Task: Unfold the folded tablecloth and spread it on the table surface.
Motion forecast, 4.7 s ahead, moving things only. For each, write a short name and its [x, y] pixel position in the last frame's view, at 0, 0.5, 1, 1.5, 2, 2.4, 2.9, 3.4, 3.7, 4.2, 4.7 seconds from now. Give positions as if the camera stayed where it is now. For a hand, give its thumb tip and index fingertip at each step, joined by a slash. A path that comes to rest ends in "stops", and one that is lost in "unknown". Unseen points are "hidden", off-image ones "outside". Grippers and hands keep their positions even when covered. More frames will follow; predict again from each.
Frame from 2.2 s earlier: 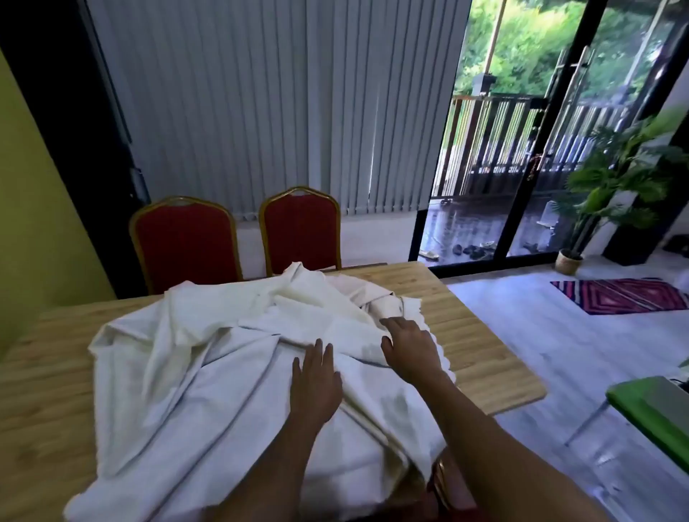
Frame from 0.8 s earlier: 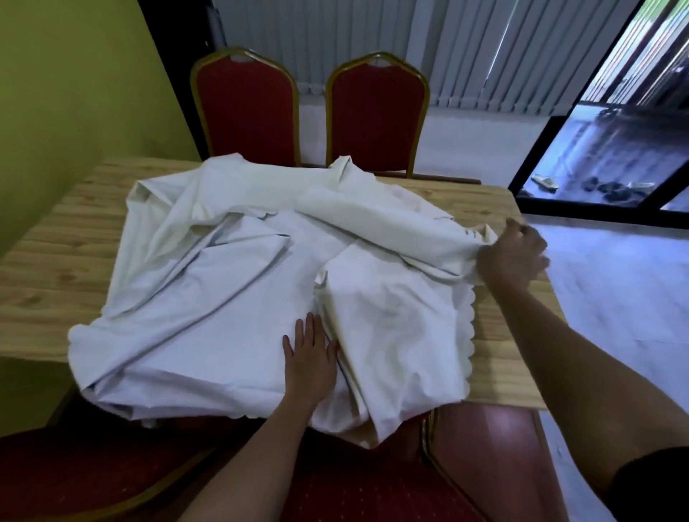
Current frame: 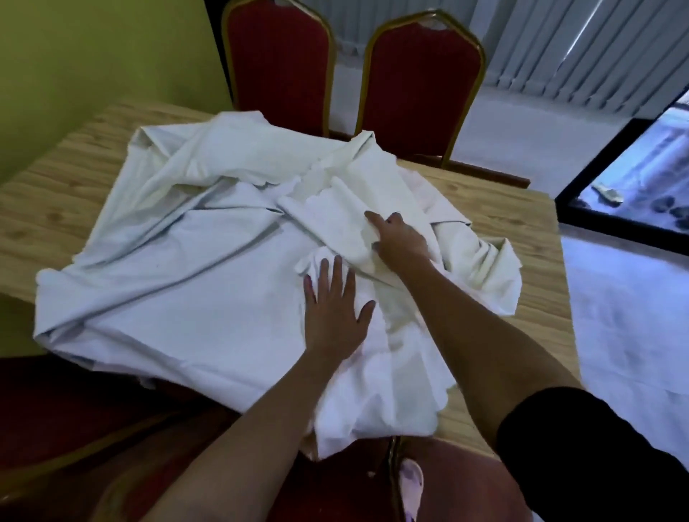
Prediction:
white scalloped tablecloth: [274, 269] [287, 262] [292, 258] [309, 256] [306, 260] [318, 272] [313, 278] [346, 294] [337, 285] [350, 285] [353, 286]
left hand: [369, 302]/[348, 277] [413, 302]/[377, 281] [417, 306]/[377, 290] [407, 313]/[379, 287] [414, 318]/[388, 294] [440, 316]/[426, 279] [445, 376]/[426, 334] [486, 388]/[467, 342] [503, 422]/[480, 381] [509, 439]/[486, 392] [544, 444]/[512, 411]
right hand: [374, 243]/[370, 213] [520, 187]/[518, 180] [573, 205]/[594, 200] [449, 276]/[469, 279] [466, 279]/[460, 278] [621, 341]/[622, 335] [581, 404]/[585, 422] [644, 514]/outside [601, 482]/[610, 472] [638, 425]/[623, 426] [639, 463]/[622, 445]

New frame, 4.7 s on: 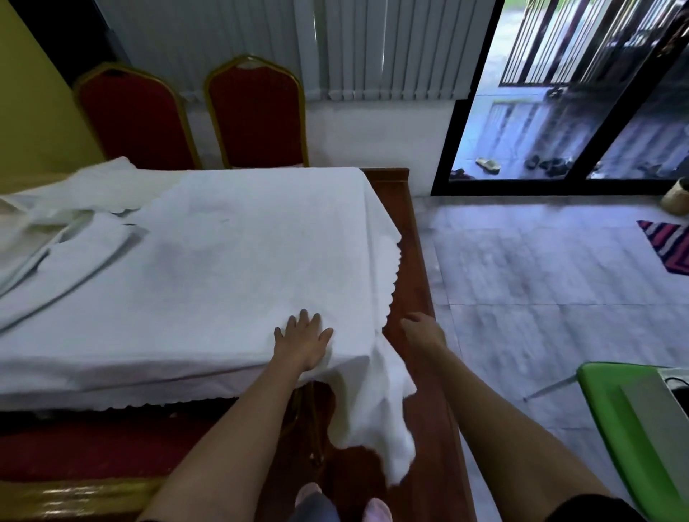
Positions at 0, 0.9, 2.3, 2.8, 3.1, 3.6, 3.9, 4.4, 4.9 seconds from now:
white scalloped tablecloth: [210, 274] [203, 273] [203, 273] [189, 270] [169, 274] [169, 273] [166, 266] [146, 275] [66, 279]
left hand: [328, 329]/[316, 319] [195, 340]/[182, 316] outside/[9, 292] outside outside outside outside outside outside
right hand: [403, 323]/[404, 319] [238, 311]/[249, 285] [57, 296]/[73, 270] [0, 277]/[51, 264] outside outside outside outside/[32, 242] outside

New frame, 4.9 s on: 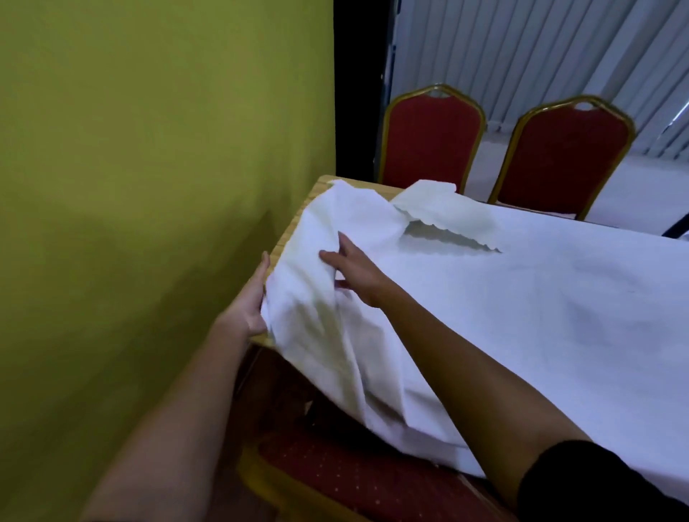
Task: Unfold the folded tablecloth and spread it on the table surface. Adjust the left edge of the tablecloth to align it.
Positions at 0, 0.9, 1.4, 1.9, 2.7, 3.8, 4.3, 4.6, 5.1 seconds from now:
white scalloped tablecloth: [506, 328] [428, 320] [438, 294] [442, 282] [426, 279] [443, 261] [431, 257] [413, 269] [391, 275]
left hand: [272, 251]/[311, 275] [175, 311]/[163, 311] [288, 234]/[300, 236] [336, 229]/[342, 231] [259, 177]/[274, 179] [353, 158]/[355, 136] [329, 186]/[326, 175] [280, 224]/[279, 241] [244, 254]/[254, 257]
right hand: [320, 250]/[320, 232] [346, 285]/[348, 270] [338, 249]/[353, 236] [347, 255]/[359, 253] [315, 247]/[324, 252] [342, 232]/[363, 224] [334, 237]/[361, 227] [300, 249]/[324, 240] [275, 288]/[291, 272]

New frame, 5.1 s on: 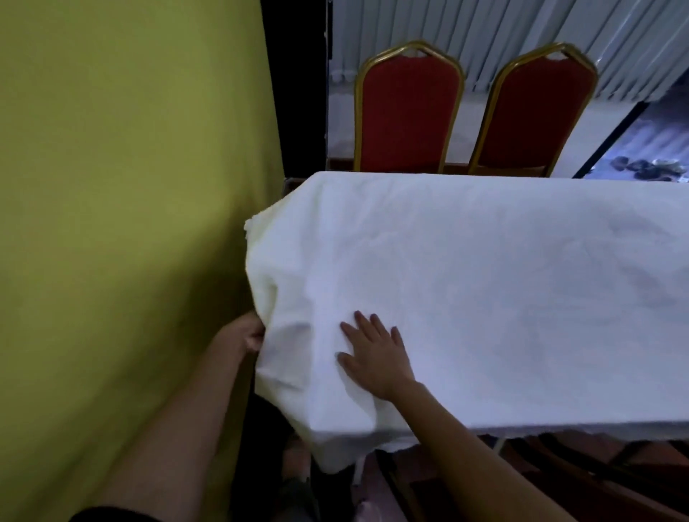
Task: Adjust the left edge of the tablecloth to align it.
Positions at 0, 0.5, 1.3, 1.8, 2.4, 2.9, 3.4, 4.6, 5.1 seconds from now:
white scalloped tablecloth: [495, 301] [495, 309] [500, 303] [492, 298] [441, 237] [411, 216] [408, 223] [418, 233] [416, 232]
left hand: [277, 313]/[291, 313] [248, 319]/[244, 329] [305, 328]/[299, 331] [307, 284]/[299, 269] [315, 179]/[312, 186] [319, 139]/[317, 145] [314, 188]/[320, 167] [277, 237]/[273, 230] [310, 195]/[319, 187]
right hand: [342, 349]/[345, 318] [334, 355]/[340, 329] [355, 359]/[364, 325] [373, 297]/[373, 287] [327, 221]/[338, 203] [330, 187]/[341, 172] [329, 191]/[341, 176] stops

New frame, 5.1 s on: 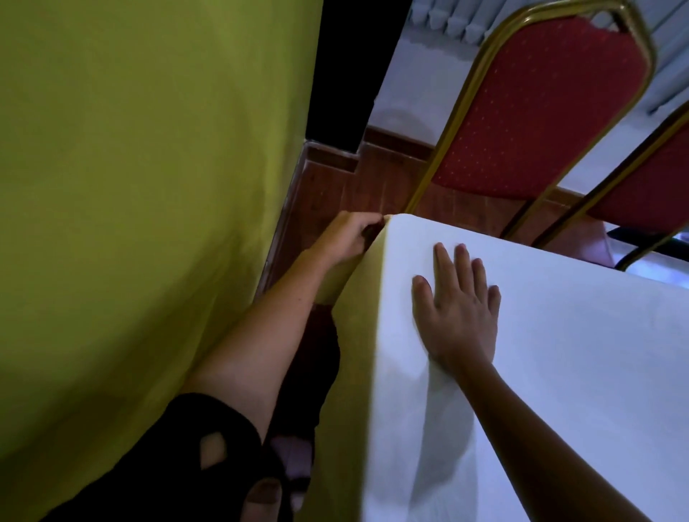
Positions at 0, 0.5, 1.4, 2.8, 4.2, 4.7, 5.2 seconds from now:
white scalloped tablecloth: [554, 387] [544, 373] [539, 371] [592, 430] outside outside outside
left hand: [366, 238]/[386, 228] [269, 326]/[266, 326] [243, 310]/[250, 309] [423, 263]/[407, 229] outside outside outside
right hand: [423, 277]/[444, 243] [425, 277]/[446, 241] [424, 277]/[444, 242] [436, 296]/[443, 261] outside outside outside

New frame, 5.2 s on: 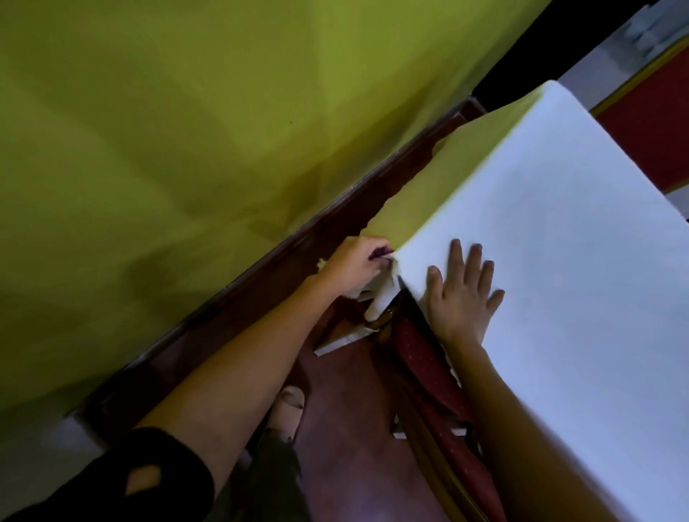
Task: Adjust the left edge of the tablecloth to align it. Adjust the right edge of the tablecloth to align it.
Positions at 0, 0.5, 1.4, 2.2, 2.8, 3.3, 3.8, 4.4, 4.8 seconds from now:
white scalloped tablecloth: [581, 296] [570, 297] [569, 304] [588, 327] [633, 357] stops
left hand: [386, 261]/[387, 259] [379, 291]/[370, 272] [309, 305]/[300, 300] [419, 275]/[410, 236] [482, 350]/[479, 296] [566, 400]/[574, 368] outside outside outside
right hand: [436, 269]/[459, 243] [452, 258]/[475, 235] [445, 264]/[468, 241] [455, 289]/[468, 256] [502, 364]/[528, 338] [619, 438]/[645, 441] outside outside outside

